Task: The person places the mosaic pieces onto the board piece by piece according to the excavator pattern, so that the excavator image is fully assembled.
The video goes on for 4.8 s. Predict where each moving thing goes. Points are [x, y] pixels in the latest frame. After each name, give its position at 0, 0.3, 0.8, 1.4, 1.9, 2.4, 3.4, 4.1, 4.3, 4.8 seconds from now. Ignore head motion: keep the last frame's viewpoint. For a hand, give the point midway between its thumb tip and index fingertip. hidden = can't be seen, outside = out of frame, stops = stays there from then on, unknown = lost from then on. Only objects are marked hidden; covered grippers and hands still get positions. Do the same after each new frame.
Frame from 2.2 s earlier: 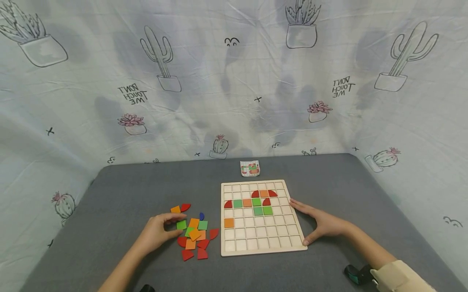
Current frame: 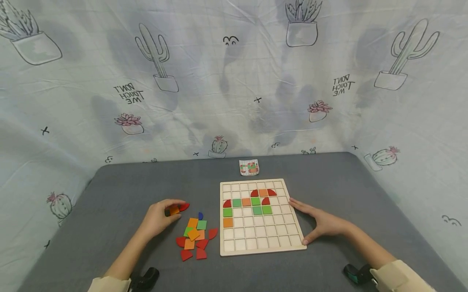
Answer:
red quarter-circle tile: [184, 207] [184, 207] [185, 207] [186, 209] [192, 208] [226, 230] [230, 233] stops
left hand: [179, 211] [177, 211] [179, 210] [188, 209] [196, 209] [229, 234] [226, 230] [206, 231] [213, 234] [218, 230]

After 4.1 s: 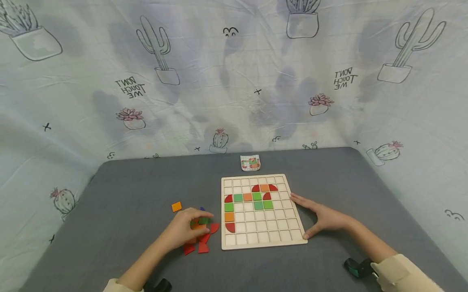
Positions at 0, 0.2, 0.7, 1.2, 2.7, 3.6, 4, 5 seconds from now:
red quarter-circle tile: [214, 228] [215, 227] [216, 224] [241, 226] stops
orange square tile: [176, 207] [176, 207] [176, 207] [176, 207] hidden [176, 207] [177, 206] [254, 205]
left hand: [208, 226] [214, 229] [219, 225] [244, 228] [202, 213] [172, 209] [175, 206] [255, 206]

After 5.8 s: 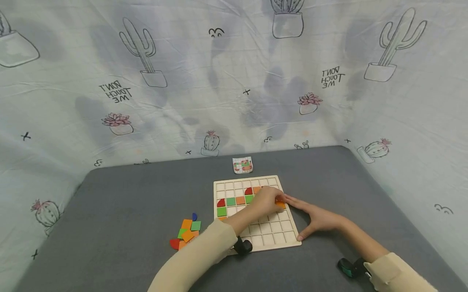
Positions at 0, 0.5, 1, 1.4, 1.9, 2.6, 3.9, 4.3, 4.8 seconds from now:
blue semicircle tile: [195, 217] [195, 217] [195, 215] [195, 213] [195, 211] [197, 208] [273, 194] [278, 194] [280, 194]
left hand: [283, 207] [280, 204] [228, 203] [197, 211] [196, 210] [199, 209] [275, 196] [282, 197] [282, 195]

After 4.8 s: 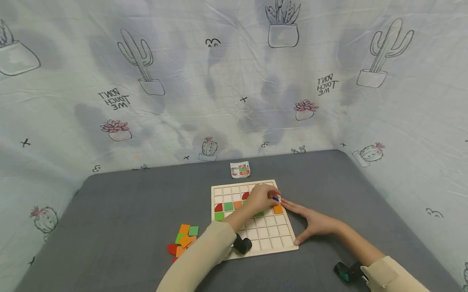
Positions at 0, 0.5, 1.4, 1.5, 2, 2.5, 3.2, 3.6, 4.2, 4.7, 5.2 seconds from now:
mint green square tile: [193, 230] [193, 230] [193, 230] [193, 230] [194, 230] [193, 220] [201, 217] [234, 207] [268, 209] stops
left hand: [279, 200] [280, 200] [194, 209] [191, 215] [195, 230] [195, 222] [204, 218] [237, 209] [272, 211] [272, 213] [269, 207]

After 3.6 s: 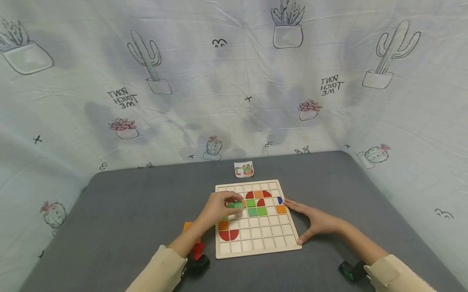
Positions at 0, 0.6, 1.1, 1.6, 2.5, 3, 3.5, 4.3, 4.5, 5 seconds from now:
mint green square tile: [238, 205] [271, 208] stops
light green square tile: [183, 235] [183, 235] [183, 235] [183, 235] [183, 235] [185, 234] [185, 227] [202, 212] [219, 207] [259, 201]
left hand: [240, 207] [275, 209] [275, 212] [272, 206] [189, 226] [185, 237] [186, 230] [203, 213] [220, 209] [262, 201]

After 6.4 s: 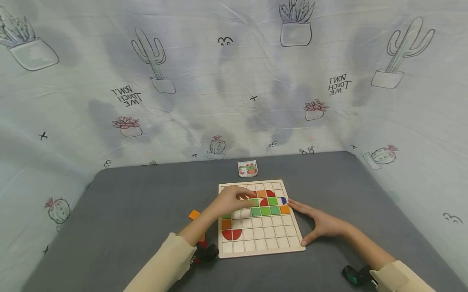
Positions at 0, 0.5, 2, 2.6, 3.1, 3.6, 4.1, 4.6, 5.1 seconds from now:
red quarter-circle tile: [180, 243] [180, 243] [181, 229] [221, 223] [256, 219] stops
left hand: [252, 201] [204, 214] [182, 230] [224, 224] [260, 221] [262, 222] [238, 218] [205, 247] [203, 259]

